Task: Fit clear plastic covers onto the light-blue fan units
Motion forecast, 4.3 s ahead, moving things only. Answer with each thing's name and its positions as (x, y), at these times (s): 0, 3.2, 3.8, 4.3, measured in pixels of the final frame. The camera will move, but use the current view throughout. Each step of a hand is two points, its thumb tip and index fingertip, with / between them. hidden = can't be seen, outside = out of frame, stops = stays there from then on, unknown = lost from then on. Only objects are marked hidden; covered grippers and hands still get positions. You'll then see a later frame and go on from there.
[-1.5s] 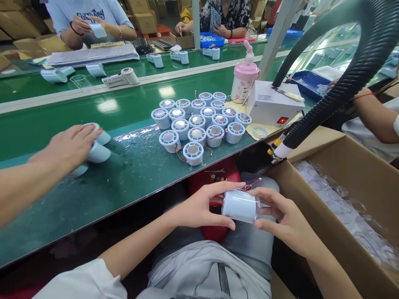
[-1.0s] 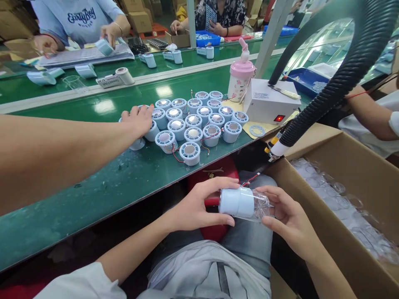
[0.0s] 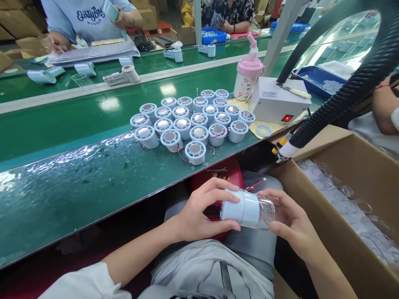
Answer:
clear plastic cover: (260, 213) hidden hidden (231, 213)
light-blue fan unit: (146, 136) (146, 136) (146, 136) (175, 193)

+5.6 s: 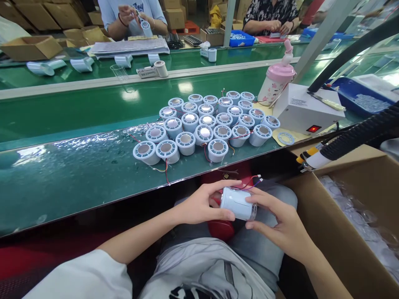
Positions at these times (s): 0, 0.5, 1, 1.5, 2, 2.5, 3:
clear plastic cover: (242, 205) (266, 184) (287, 173) (275, 207) (276, 213) (274, 213) (270, 210)
light-blue fan unit: (237, 204) (260, 182) (278, 171) (264, 204) (266, 210) (265, 211) (262, 208)
left hand: (236, 222)/(242, 184) (268, 179)/(264, 167) (291, 172)/(286, 162) (263, 229)/(280, 186) (258, 238)/(286, 192) (259, 239)/(285, 196) (263, 230)/(277, 193)
right hand: (247, 222)/(244, 202) (266, 196)/(274, 185) (285, 184)/(291, 177) (280, 225)/(286, 200) (293, 222)/(282, 200) (292, 199)/(275, 207) (277, 190)/(267, 225)

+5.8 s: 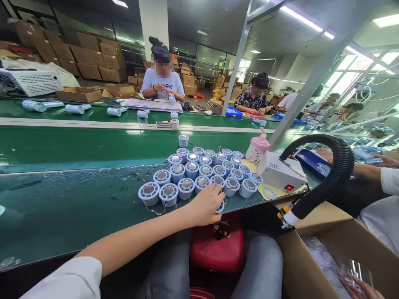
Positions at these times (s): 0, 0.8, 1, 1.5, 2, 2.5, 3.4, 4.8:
light-blue fan unit: (219, 205) (225, 232) (231, 256) (238, 260) (238, 259) outside outside (261, 295)
clear plastic cover: hidden (265, 267) (253, 260) (247, 272) (243, 268) outside outside outside
left hand: (221, 215)/(223, 201) (222, 216)/(226, 227) (235, 257)/(235, 252) (236, 296)/(248, 253) (236, 283)/(243, 244) outside/(247, 267) outside (251, 287)/(237, 253)

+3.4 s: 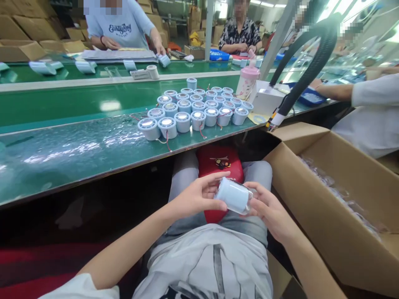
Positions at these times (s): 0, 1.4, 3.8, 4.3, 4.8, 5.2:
light-blue fan unit: (233, 195) (235, 153) (194, 183) (183, 184) (174, 191) (182, 192)
clear plastic cover: (238, 198) (253, 176) hidden hidden (225, 184) (255, 206)
left hand: (229, 211)/(232, 175) (236, 159)/(226, 149) (192, 176)/(197, 176) (182, 177)/(188, 178) (172, 184)/(177, 184) (179, 183)/(186, 186)
right hand: (248, 199)/(243, 187) (253, 178)/(259, 158) unknown

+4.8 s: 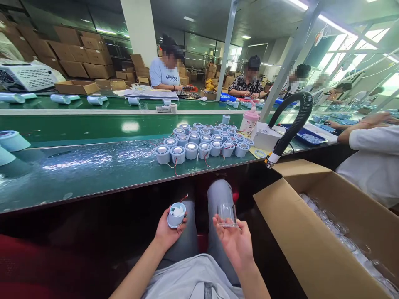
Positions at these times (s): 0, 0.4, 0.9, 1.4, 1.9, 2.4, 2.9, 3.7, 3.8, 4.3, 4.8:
light-blue fan unit: (176, 215) (187, 215) (200, 217) (208, 191) (226, 175) (242, 175) (244, 174) (245, 174) (245, 173) (244, 176) (244, 172)
clear plastic cover: (226, 214) (259, 246) (248, 242) (229, 206) (232, 189) (245, 191) (246, 192) (248, 192) (248, 191) (247, 194) (247, 189)
left hand: (176, 208)/(180, 208) (182, 207)/(189, 211) (198, 204)/(203, 212) (218, 202)/(221, 200) (228, 200)/(234, 183) (240, 199)/(244, 182) (240, 203)/(248, 178) (238, 211)/(250, 176) (238, 211)/(249, 175) (240, 207)/(248, 178) (241, 199)/(245, 178)
right hand: (233, 218)/(229, 223) (268, 246)/(262, 254) (249, 250)/(243, 232) (224, 215)/(222, 214) (235, 185)/(238, 194) (249, 206)/(247, 191) (252, 205)/(250, 190) (255, 184)/(250, 193) (254, 182)/(250, 195) (252, 184)/(239, 206) (251, 207)/(249, 183)

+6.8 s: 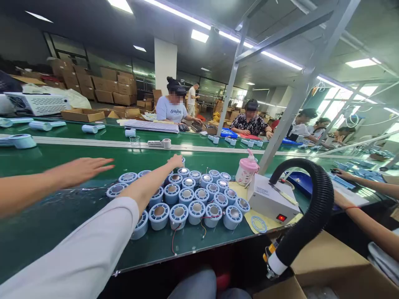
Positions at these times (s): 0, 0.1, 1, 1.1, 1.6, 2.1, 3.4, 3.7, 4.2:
light-blue fan unit: (181, 161) (182, 160) (187, 180) stops
light-blue fan unit: (178, 216) (178, 216) (188, 296) outside outside outside outside outside outside
left hand: (196, 153)/(194, 150) (197, 161)/(195, 158) (197, 260)/(196, 284) outside outside outside outside outside outside

